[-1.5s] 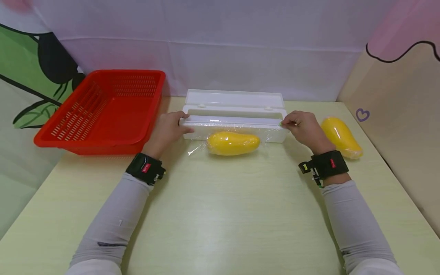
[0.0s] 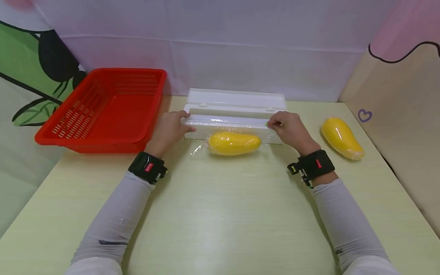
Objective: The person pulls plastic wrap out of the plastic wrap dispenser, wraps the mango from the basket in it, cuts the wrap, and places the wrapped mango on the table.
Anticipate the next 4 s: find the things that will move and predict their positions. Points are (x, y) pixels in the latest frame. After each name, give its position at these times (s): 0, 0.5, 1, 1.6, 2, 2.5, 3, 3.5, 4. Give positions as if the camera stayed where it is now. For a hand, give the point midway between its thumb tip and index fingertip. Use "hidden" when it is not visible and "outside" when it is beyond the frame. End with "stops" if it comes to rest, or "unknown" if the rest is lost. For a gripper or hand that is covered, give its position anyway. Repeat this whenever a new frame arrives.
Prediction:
small green slide cutter: (267, 125) (266, 124) (265, 124) (264, 124) (262, 124) (259, 124) (255, 124) stops
right hand: (262, 126) (261, 126) (260, 125) (259, 125) (257, 125) (254, 125) (250, 125) stops

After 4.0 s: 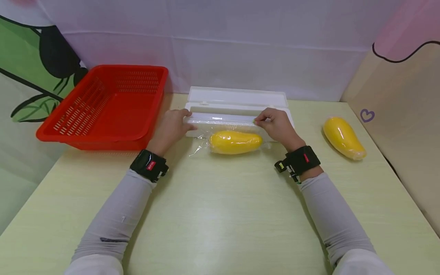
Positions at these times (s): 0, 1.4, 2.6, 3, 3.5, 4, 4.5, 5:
right hand: (249, 123) (245, 123) (236, 123) (234, 123) (233, 123) (231, 122) stops

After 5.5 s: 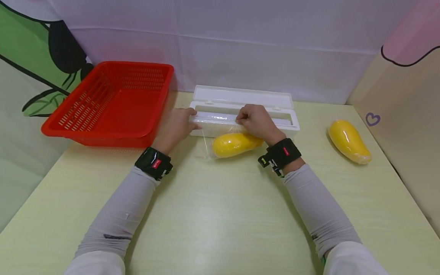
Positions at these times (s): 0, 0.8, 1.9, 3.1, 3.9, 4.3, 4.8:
right hand: (231, 122) (228, 121) (222, 121) (213, 120) (210, 120) stops

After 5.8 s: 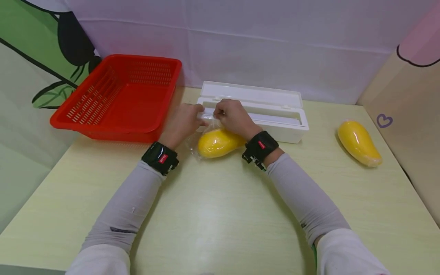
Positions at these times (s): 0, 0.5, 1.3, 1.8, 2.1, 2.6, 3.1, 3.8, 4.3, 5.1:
yellow mango: (221, 143) (221, 143) (221, 143) (221, 143) (221, 143) (221, 143) (221, 143) (216, 146) (219, 143) (229, 125)
clear plastic wrap sheet: (213, 136) (213, 136) (213, 136) (213, 136) (213, 136) (213, 136) (213, 136) (217, 136) (221, 135) (231, 122)
left hand: (200, 119) (200, 117) (195, 116) (196, 114) (195, 114) (198, 116) (194, 117) (211, 137) (213, 139) (219, 114)
right hand: (209, 116) (204, 115) (200, 116) (194, 116) (193, 116) (202, 108) (219, 120) (225, 131) (229, 123) (235, 95)

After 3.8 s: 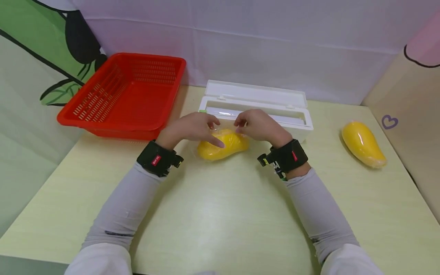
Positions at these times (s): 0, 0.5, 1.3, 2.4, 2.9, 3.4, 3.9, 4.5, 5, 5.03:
yellow mango: (222, 145) (225, 143) (236, 125) (243, 120) (244, 118) (244, 120) (250, 118) (242, 109) (239, 105) (239, 105)
clear plastic wrap sheet: (226, 137) (229, 136) (238, 121) (244, 118) (244, 118) (244, 120) (250, 118) (242, 109) (239, 105) (239, 105)
left hand: (215, 136) (217, 138) (223, 114) (225, 102) (215, 103) (214, 104) (237, 129) (219, 105) (211, 95) unknown
right hand: (229, 130) (234, 123) (240, 95) (250, 97) (259, 91) (262, 91) (274, 85) (242, 88) (240, 90) unknown

